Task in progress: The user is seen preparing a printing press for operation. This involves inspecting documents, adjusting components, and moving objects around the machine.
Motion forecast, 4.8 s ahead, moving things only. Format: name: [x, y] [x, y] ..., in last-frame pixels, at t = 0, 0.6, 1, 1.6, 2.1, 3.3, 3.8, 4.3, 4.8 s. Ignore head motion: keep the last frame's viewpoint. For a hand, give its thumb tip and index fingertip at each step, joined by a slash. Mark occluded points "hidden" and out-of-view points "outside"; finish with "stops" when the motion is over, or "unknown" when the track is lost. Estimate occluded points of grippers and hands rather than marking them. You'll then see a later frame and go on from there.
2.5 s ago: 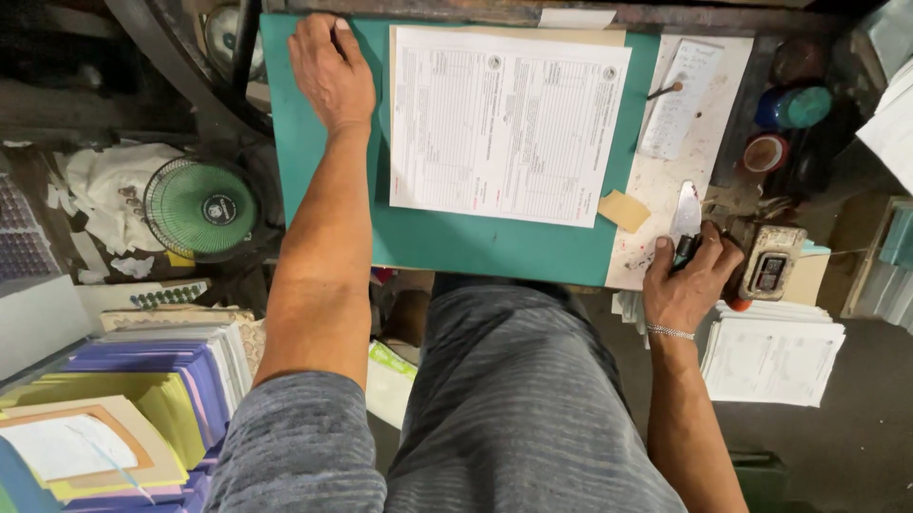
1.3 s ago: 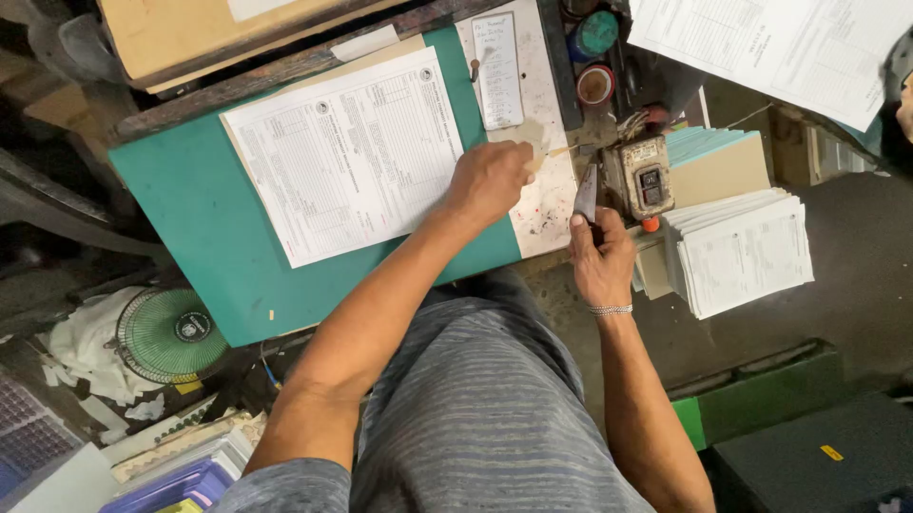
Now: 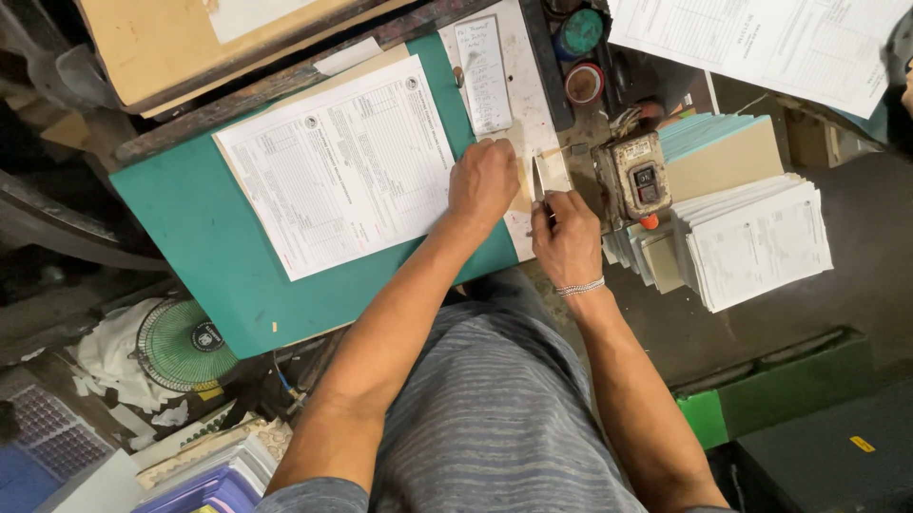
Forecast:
green-handled knife: [541, 197] hidden hidden hidden hidden [536, 241] [569, 176] [567, 169] [541, 180]
tan piece of tape: [519, 194] [518, 194] [515, 195] [516, 194] [513, 194] [519, 190] [519, 199] [528, 188] [551, 165]
left hand: [509, 155]/[506, 160] [513, 151]/[508, 157] [512, 153]/[508, 157] [509, 153]/[506, 159] [506, 151]/[506, 155] [507, 148]/[504, 152] [511, 191]/[507, 160] [516, 194]/[513, 175] [560, 206]/[571, 172]
right hand: [539, 203]/[543, 199] [525, 198]/[531, 197] [526, 197]/[530, 199] [525, 199]/[530, 201] [525, 203]/[531, 206] [540, 260]/[544, 263] [562, 193]/[579, 178] [531, 194]/[538, 181] [591, 200]/[608, 190]

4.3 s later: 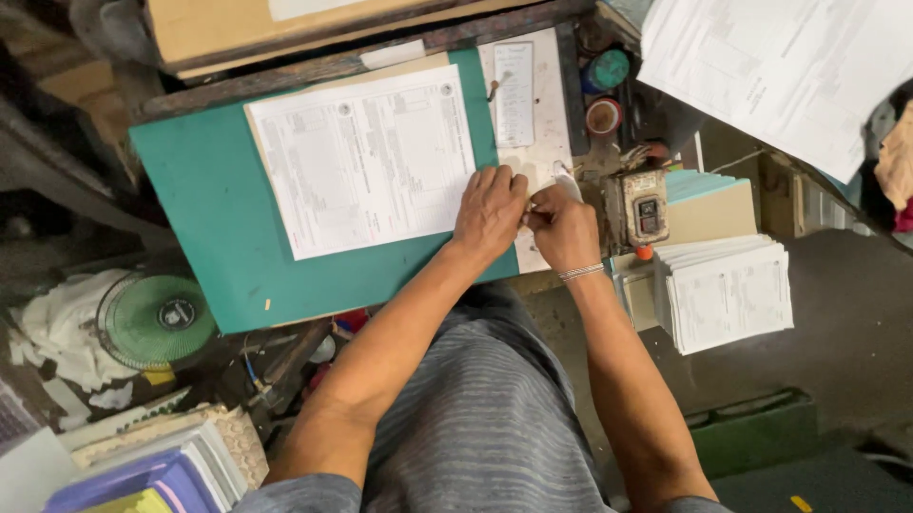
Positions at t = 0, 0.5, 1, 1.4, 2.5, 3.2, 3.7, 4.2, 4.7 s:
green-handled knife: [569, 195] [547, 201] [547, 201] [547, 201] [547, 201] [556, 174] [569, 212] [574, 218] [564, 204]
tan piece of tape: [526, 211] [552, 191] [509, 193] [509, 193] [509, 193] [509, 193] [522, 186] [527, 187] [536, 185]
thin tan tape strip: hidden [601, 213] [517, 221] [428, 200] [382, 83] [472, 121] [516, 140] stops
left hand: [517, 214]/[517, 196] [559, 230]/[573, 199] [499, 222]/[499, 219] [420, 208]/[420, 207] [383, 102]/[387, 101] [507, 150]/[508, 155] [513, 178]/[524, 164] [512, 184]/[511, 188] [522, 200]/[528, 195]
right hand: [531, 216]/[538, 204] [588, 227]/[604, 219] [506, 232]/[530, 209] [436, 188]/[454, 148] [485, 65]/[480, 53] [556, 203]/[573, 183] [571, 221]/[571, 228] [568, 229]/[570, 229] [558, 220]/[564, 215]

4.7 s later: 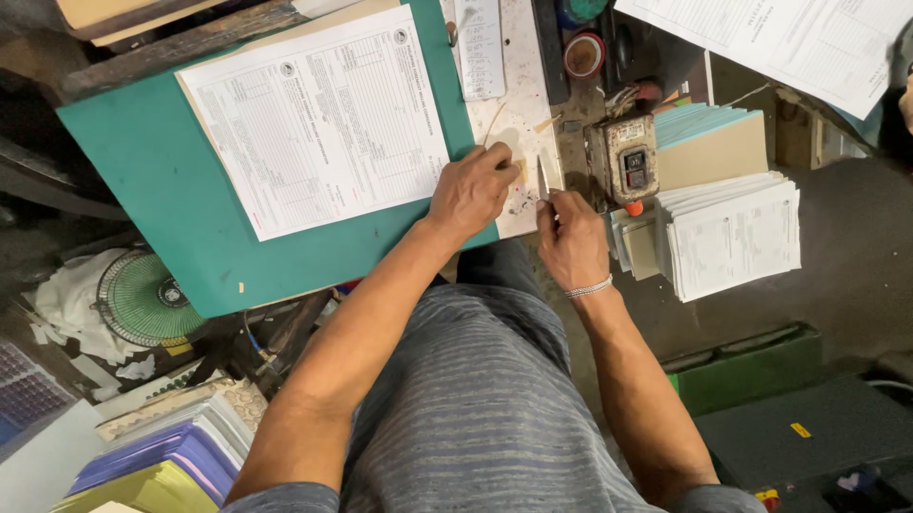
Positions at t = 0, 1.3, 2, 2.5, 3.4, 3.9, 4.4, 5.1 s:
green-handled knife: [545, 194] hidden hidden [561, 206] [533, 176] [558, 154] [555, 161] [555, 161]
left hand: [504, 185]/[510, 179] [514, 163]/[508, 166] [511, 161]/[504, 165] [508, 168]/[511, 160] [505, 172]/[504, 163] [509, 176]/[504, 162] [506, 172]/[506, 162] [469, 129]/[466, 132]
right hand: [542, 206]/[548, 200] [523, 211]/[529, 206] [524, 228]/[529, 227] [558, 220]/[566, 219] [545, 187]/[543, 177] [531, 178]/[533, 164] [539, 162]/[546, 160] [498, 103]/[497, 100]

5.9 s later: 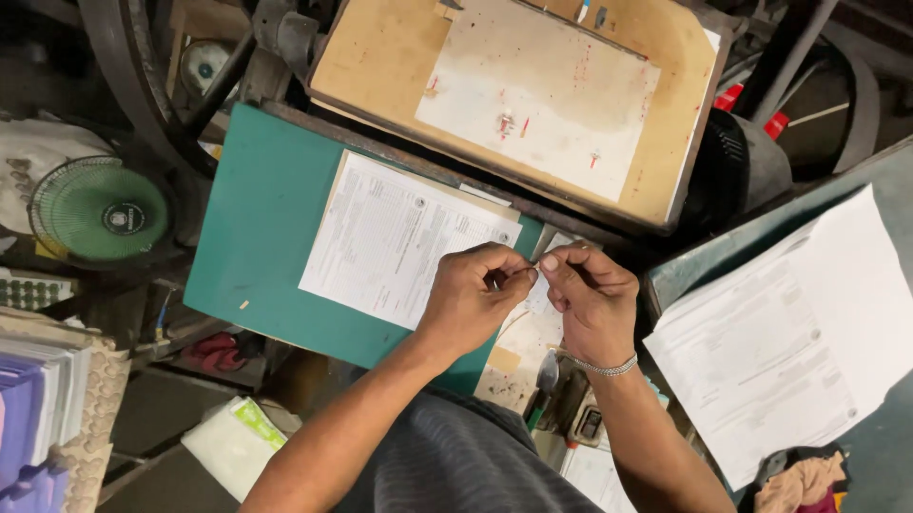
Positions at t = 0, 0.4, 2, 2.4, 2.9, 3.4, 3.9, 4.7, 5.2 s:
thin tan tape strip: [536, 265] [559, 240] hidden [536, 142] [540, 112] stops
left hand: [531, 273]/[525, 271] [553, 238]/[553, 238] unknown
right hand: [550, 261]/[552, 257] [609, 206]/[591, 210] [697, 217]/[689, 217] [660, 133]/[658, 123] [559, 87]/[571, 85] [552, 93]/[567, 88] [551, 95]/[567, 88] [547, 101]/[569, 90] [546, 103]/[568, 87]

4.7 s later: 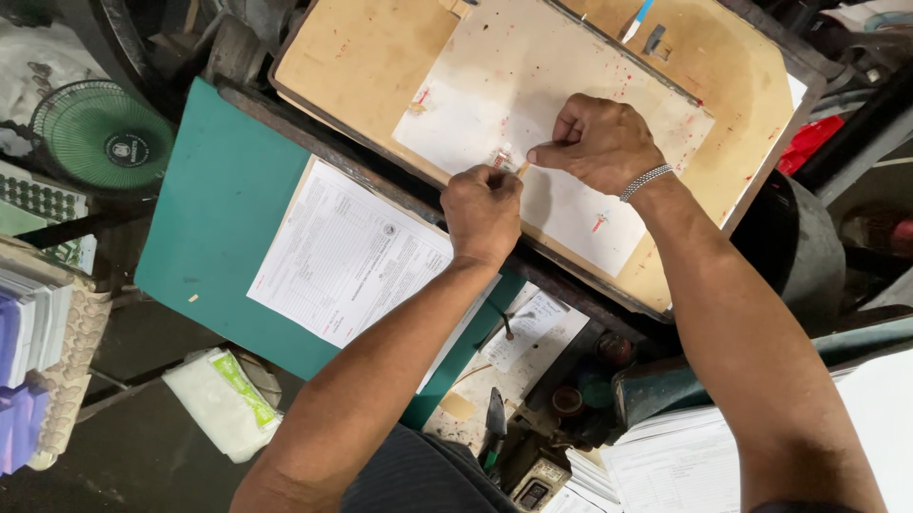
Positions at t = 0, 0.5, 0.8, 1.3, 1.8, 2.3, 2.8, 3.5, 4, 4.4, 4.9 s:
stack of printed forms: [371, 272] [371, 272] [371, 272] [371, 272] [371, 272] [371, 272] [371, 272] [371, 272] [371, 272] [372, 261] [391, 260]
left hand: [516, 175]/[514, 186] [514, 179]/[515, 189] [514, 188]/[513, 196] [498, 217]/[519, 170] [494, 228]/[510, 181] [491, 235]/[507, 182] [489, 225]/[502, 180] [485, 195]/[516, 177] [330, 246]/[338, 227] [267, 348]/[214, 268] [286, 323]/[256, 258]
right hand: [534, 161]/[566, 150] [533, 161]/[566, 144] [532, 161]/[566, 143] [532, 163]/[566, 146] [534, 162]/[568, 144] [527, 161]/[566, 140] [541, 139]/[566, 142] [671, 339]/[678, 317] [500, 462]/[508, 461] [453, 451]/[480, 448] [470, 430]/[487, 437]

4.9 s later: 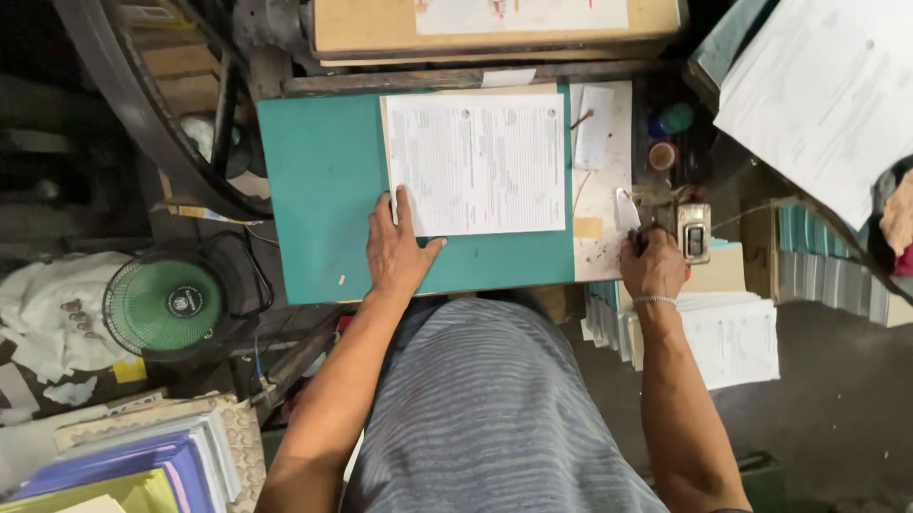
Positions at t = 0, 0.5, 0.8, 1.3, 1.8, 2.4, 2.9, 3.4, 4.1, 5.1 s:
green-handled knife: [632, 225] [624, 230] [624, 230] [624, 230] [623, 225] [698, 186] [685, 182] stops
left hand: [441, 242]/[397, 188] [441, 240]/[403, 184] [441, 239]/[402, 183] [377, 218]/[365, 225] [359, 204]/[354, 194] [385, 202]/[364, 175] [383, 203]/[362, 176] [381, 201]/[362, 174] [381, 199]/[361, 171] [378, 194]/[359, 166]
right hand: [627, 242]/[644, 236] [526, 255]/[531, 243] [528, 256]/[538, 243] [573, 291]/[581, 310] [612, 245]/[635, 240] [678, 212]/[696, 210] [623, 216]/[612, 198] [626, 230]/[622, 210] [606, 249]/[612, 229] [640, 234]/[644, 226]

